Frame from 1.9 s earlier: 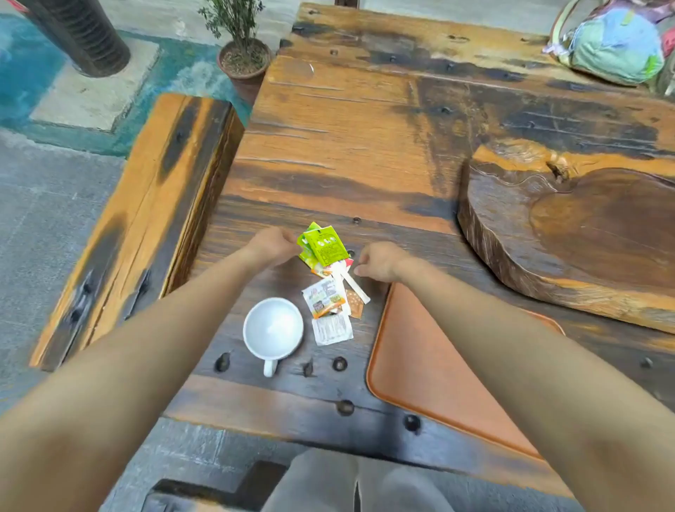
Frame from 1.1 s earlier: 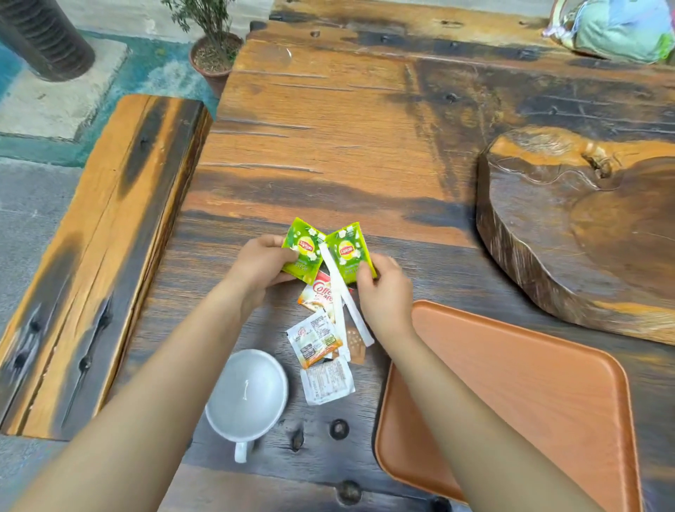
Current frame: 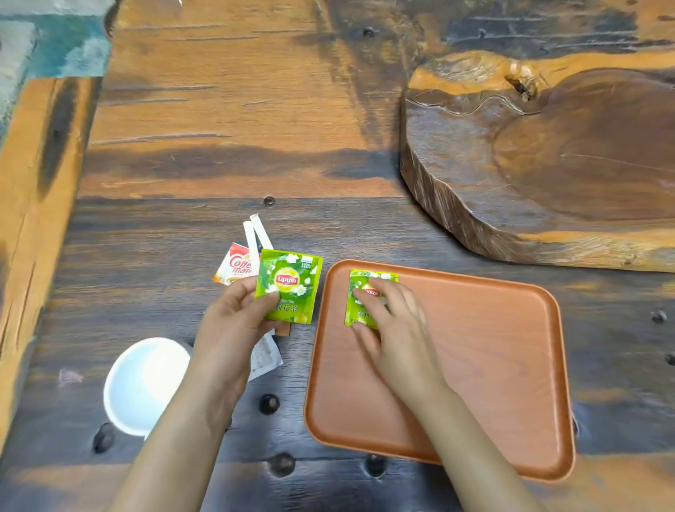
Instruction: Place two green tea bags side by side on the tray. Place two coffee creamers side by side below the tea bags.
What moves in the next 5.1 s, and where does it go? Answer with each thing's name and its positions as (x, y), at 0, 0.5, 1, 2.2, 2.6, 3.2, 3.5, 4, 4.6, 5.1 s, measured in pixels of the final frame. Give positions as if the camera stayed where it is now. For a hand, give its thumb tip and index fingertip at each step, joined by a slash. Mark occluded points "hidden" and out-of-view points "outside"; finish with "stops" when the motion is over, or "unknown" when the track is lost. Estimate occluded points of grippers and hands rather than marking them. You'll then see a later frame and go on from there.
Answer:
green Lipton tea bag: (288, 285) (366, 295) (400, 299) (411, 302) (412, 301) stops
Coffee-mate creamer packet: (236, 265) (236, 265) (236, 265) (236, 265) (236, 265) (237, 267) (234, 255) (359, 325) (374, 375) (363, 362)
Coffee-mate creamer packet: (234, 315) (234, 315) (234, 315) (234, 315) (233, 314) (232, 312) (202, 286) (244, 286) (289, 305) (299, 315)
left hand: (278, 290)/(286, 279) (356, 304)/(358, 288) (372, 325)/(373, 304) (369, 325)/(371, 306) (258, 278)/(248, 252) (236, 314)/(209, 301) (207, 283)/(195, 280) (255, 283)/(252, 274) (298, 301)/(299, 290) (303, 312)/(306, 299)
right hand: (356, 324)/(356, 291) (383, 301)/(396, 275) (415, 309)/(420, 290) (404, 320)/(401, 293) (365, 281)/(360, 267) (246, 267)/(228, 244) (237, 243)/(217, 226) (355, 310)/(346, 295) (374, 405)/(366, 380) (362, 384)/(358, 362)

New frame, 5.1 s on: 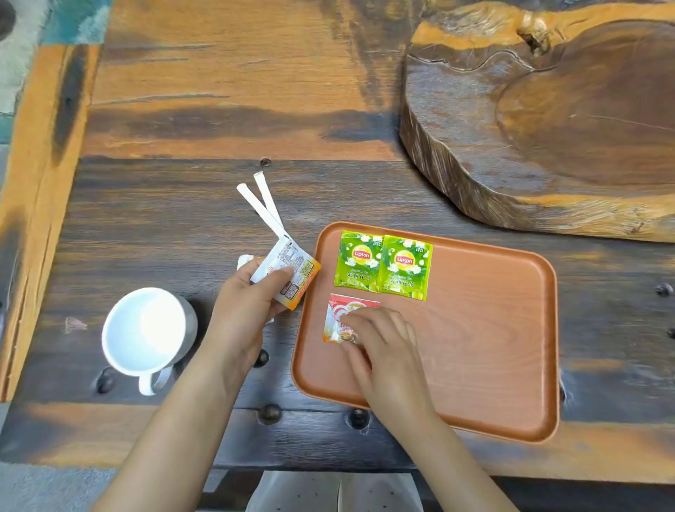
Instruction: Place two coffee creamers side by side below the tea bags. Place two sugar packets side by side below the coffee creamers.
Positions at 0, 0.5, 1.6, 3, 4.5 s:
Coffee-mate creamer packet: (287, 271) (375, 282) (395, 319) hidden (396, 325)
brown and white sugar packet: (263, 273) (263, 273) (263, 273) (259, 269) (330, 374)
brown and white sugar packet: (246, 313) (246, 313) (246, 313) hidden (235, 335)
left hand: (291, 268)/(295, 256) (363, 282)/(362, 255) (355, 328)/(352, 306) (266, 309)/(270, 286) (233, 337)/(251, 324)
right hand: (348, 341)/(345, 320) (389, 290)/(386, 278) (409, 327)/(415, 322) (348, 309)/(344, 296) (347, 374)/(336, 350)

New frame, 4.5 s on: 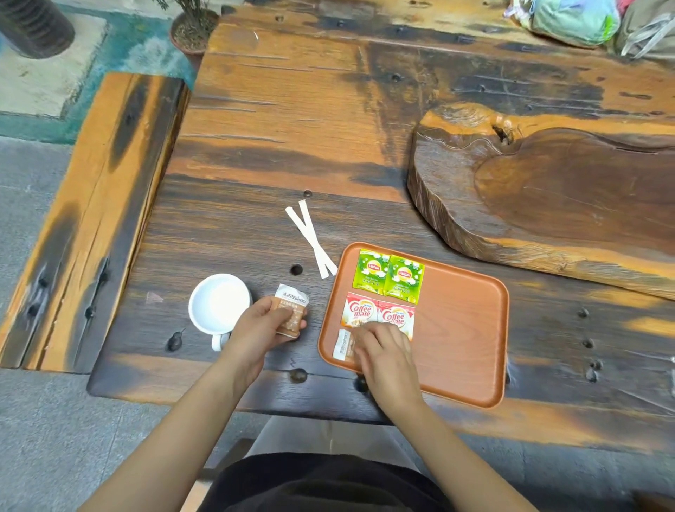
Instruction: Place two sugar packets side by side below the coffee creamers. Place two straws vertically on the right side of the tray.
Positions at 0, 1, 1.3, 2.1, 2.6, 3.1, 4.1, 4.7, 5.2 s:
brown and white sugar packet: (289, 310) (354, 344) (375, 369) (379, 356) (375, 358) (376, 358) (382, 359) stops
white paper-wrapped straw: (313, 239) (313, 239) (313, 239) (313, 239) (313, 239) (313, 239) (306, 225) (351, 226) (451, 274)
white paper-wrapped straw: (312, 242) (312, 242) (312, 242) (312, 242) (312, 242) (312, 242) (303, 222) (343, 226) (419, 254)
left hand: (290, 310)/(302, 304) (363, 346)/(367, 326) (373, 355)/(377, 353) (355, 353)/(360, 337) (356, 352)/(360, 335) (342, 326)/(340, 316) (300, 258)/(282, 221) (349, 221)/(351, 217) (422, 246)/(426, 243)
right hand: (360, 348)/(353, 331) (365, 351)/(371, 350) (385, 368)/(387, 365) (393, 356)/(396, 349) (383, 362)/(372, 346) (383, 350)/(369, 333) (314, 243)/(319, 242) (343, 244)/(347, 238) (442, 284)/(447, 282)

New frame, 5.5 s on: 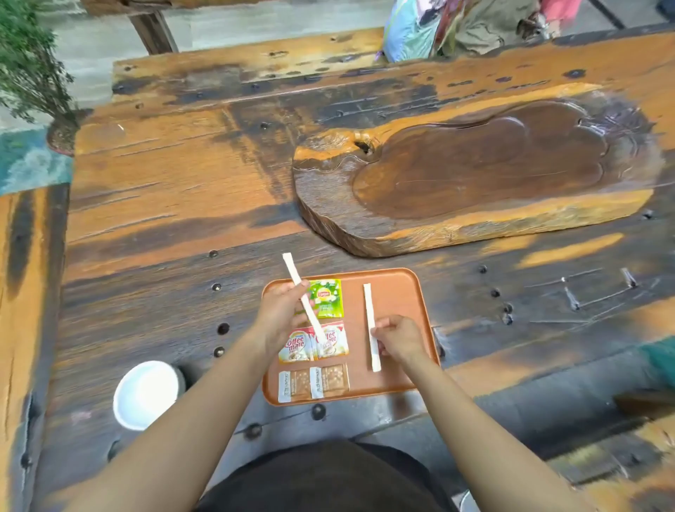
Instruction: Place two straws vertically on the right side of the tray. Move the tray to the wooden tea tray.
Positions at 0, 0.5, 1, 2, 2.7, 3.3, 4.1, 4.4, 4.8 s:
white paper-wrapped straw: (372, 327) (366, 338) (517, 161) stops
white paper-wrapped straw: (305, 298) (311, 317) (358, 316) (545, 159) stops
orange-brown plastic tray: (350, 336) (350, 336) (350, 336) (345, 334) (359, 332) (437, 265) (502, 181) (502, 167) (496, 165)
left hand: (309, 283)/(313, 285) (313, 308)/(316, 302) (357, 308)/(354, 298) (257, 352)/(262, 342) (269, 348)/(273, 333) (337, 266)/(339, 251) (422, 201)/(417, 192) (430, 188)/(428, 180) (428, 185)/(425, 177)
right hand: (372, 335)/(374, 333) (379, 341)/(375, 341) (371, 333)/(376, 334) (413, 341)/(410, 343) (447, 337)/(444, 332) (542, 274)/(537, 269) (576, 170)/(570, 168) (567, 151)/(562, 150) (563, 150)/(555, 149)

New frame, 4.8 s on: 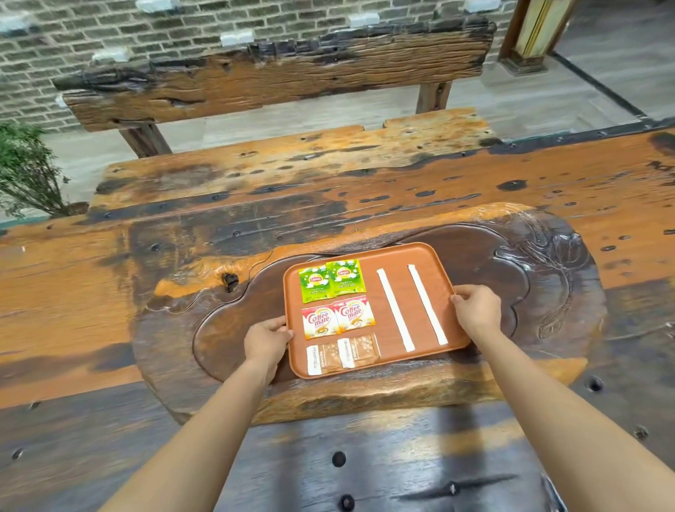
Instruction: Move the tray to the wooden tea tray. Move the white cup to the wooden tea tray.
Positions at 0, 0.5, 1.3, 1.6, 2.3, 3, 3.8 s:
white cup: outside outside outside outside outside outside (173, 365)
left hand: (289, 332)/(292, 320) (293, 323)/(294, 313) (194, 416)/(199, 403) outside outside outside (136, 390)/(135, 402)
right hand: (459, 294)/(455, 289) (457, 295)/(460, 289) (301, 370)/(328, 350) (163, 493)/(194, 453) outside/(66, 481) outside/(85, 495) (250, 489)/(267, 433)

